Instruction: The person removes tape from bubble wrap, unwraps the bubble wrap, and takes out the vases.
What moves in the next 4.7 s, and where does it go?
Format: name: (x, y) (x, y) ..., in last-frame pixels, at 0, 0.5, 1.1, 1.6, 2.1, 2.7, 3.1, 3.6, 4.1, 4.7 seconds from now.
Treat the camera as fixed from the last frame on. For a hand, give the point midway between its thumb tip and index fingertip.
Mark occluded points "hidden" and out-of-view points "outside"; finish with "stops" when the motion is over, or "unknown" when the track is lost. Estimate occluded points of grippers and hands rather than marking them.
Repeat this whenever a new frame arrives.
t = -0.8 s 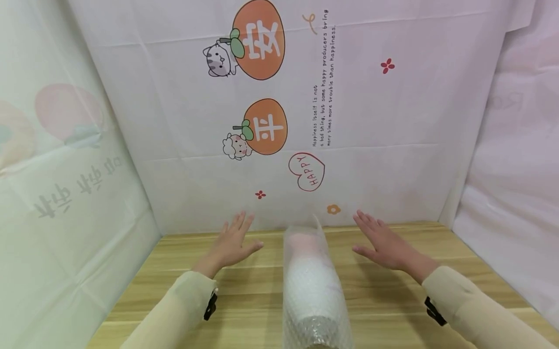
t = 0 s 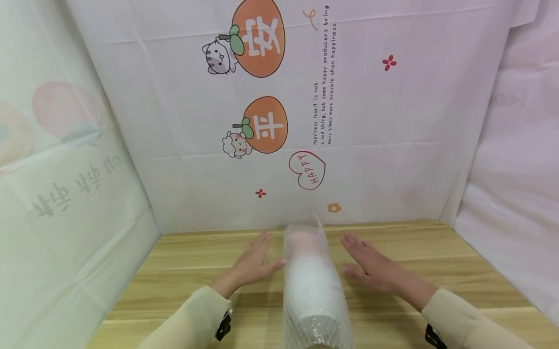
left hand: (284, 247) (295, 253) (300, 255) stops
right hand: (348, 253) (344, 262) (338, 271) (336, 273) stops

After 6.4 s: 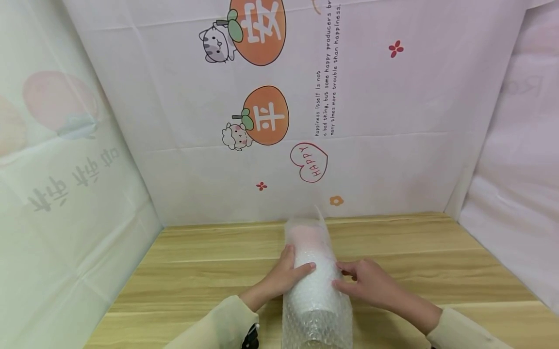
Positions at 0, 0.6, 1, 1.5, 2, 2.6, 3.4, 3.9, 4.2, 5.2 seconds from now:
right hand: (338, 273) (340, 272) (341, 272) (341, 270) (341, 260) (338, 260) stops

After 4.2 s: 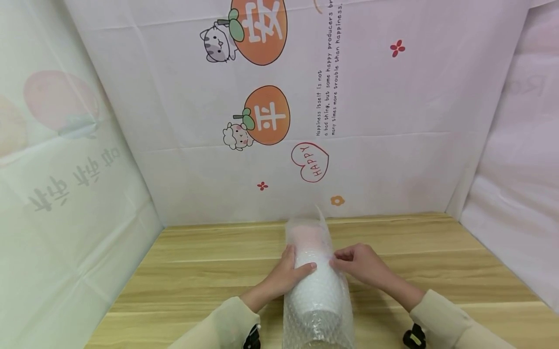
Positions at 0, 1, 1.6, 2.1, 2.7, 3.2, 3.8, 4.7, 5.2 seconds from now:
right hand: (336, 259) (336, 259) (336, 260) (337, 258) (338, 257) (338, 254) (333, 244) stops

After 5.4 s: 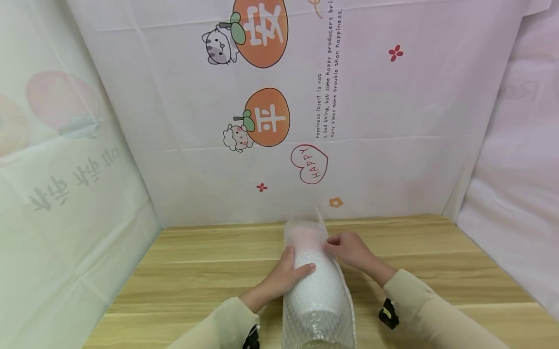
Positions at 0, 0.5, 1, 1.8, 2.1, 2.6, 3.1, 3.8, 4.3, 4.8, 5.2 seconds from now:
right hand: (329, 245) (329, 245) (330, 243) (332, 241) (332, 238) (330, 231) (325, 231) (327, 234) stops

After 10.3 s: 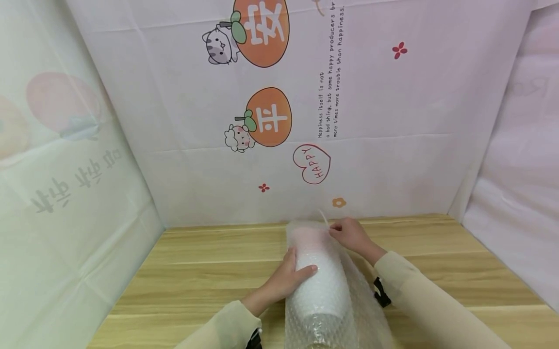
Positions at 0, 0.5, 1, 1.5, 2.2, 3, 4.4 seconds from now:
right hand: (335, 233) (338, 234) (349, 243) (354, 243) (364, 250) (366, 257) (358, 274)

